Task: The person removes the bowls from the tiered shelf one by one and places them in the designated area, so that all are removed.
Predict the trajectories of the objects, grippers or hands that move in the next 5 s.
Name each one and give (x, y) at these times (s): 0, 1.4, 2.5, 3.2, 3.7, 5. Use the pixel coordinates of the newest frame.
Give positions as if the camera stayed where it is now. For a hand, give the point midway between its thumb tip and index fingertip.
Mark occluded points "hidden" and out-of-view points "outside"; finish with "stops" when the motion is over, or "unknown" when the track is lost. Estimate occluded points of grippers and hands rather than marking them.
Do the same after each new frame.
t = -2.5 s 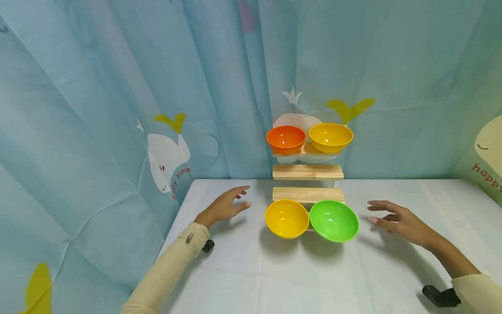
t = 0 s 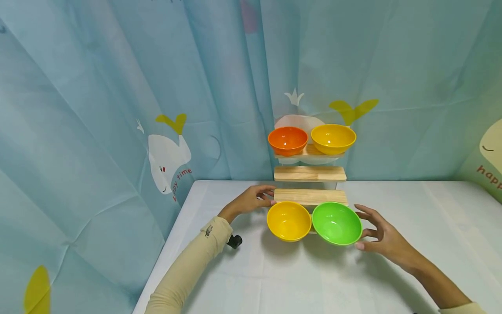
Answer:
green plastic bowl: (336, 223) (336, 223) (337, 224) (337, 223) (339, 224) (343, 242)
right hand: (365, 224) (359, 228) (354, 224) (354, 224) (356, 224) (360, 240)

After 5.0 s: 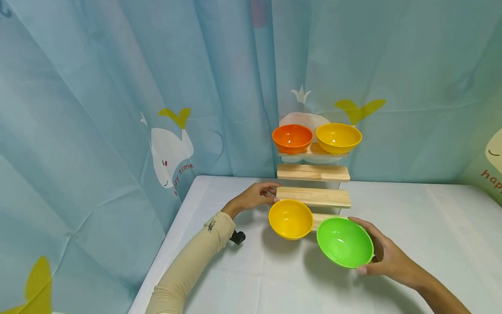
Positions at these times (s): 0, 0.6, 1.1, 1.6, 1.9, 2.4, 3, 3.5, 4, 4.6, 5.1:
green plastic bowl: (345, 242) (334, 256) (326, 265) (314, 274) (307, 276) (293, 282) (276, 282) (264, 277) (258, 271) (254, 272) (252, 271)
right hand: (363, 241) (353, 253) (344, 260) (331, 269) (325, 271) (310, 276) (293, 276) (281, 273) (274, 266) (270, 269) (270, 268)

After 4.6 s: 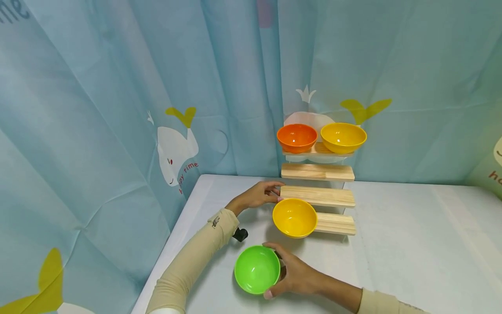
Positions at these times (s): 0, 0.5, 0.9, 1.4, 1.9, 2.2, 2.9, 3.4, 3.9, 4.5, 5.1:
right hand: (274, 267) (274, 266) (274, 265) (274, 264) (280, 265) (287, 269) (329, 262) (342, 242) (335, 228) (322, 219) (313, 217)

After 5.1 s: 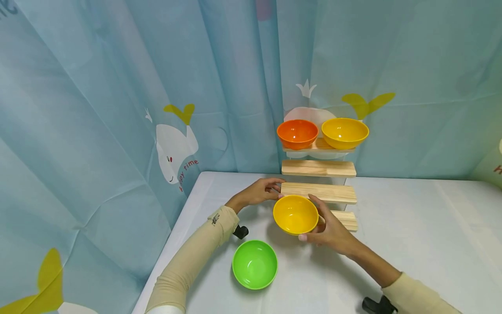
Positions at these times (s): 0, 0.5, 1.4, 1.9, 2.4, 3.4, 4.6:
yellow plastic bowl: (296, 215) (296, 215) (297, 214) (302, 214) (305, 213) (305, 218) (312, 229)
right hand: (314, 215) (310, 214) (311, 214) (315, 214) (319, 212) (319, 218) (327, 229)

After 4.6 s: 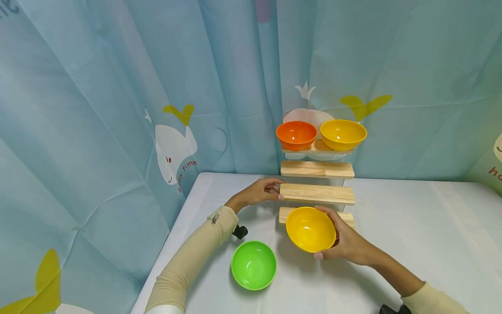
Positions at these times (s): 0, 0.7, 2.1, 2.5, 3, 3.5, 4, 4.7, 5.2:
yellow plastic bowl: (311, 229) (311, 237) (306, 259) (305, 266) (304, 268) stops
right hand: (325, 229) (326, 237) (322, 257) (320, 262) (320, 263) (321, 265) (322, 265) (322, 265) (325, 263)

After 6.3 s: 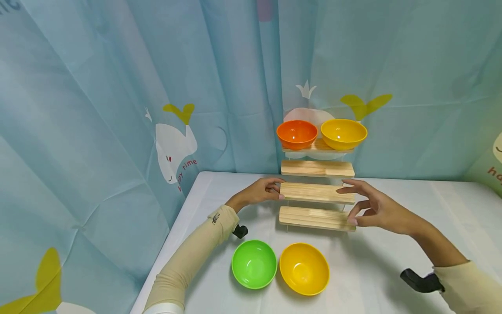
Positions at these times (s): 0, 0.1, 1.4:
right hand: (356, 200) (359, 196) (379, 134)

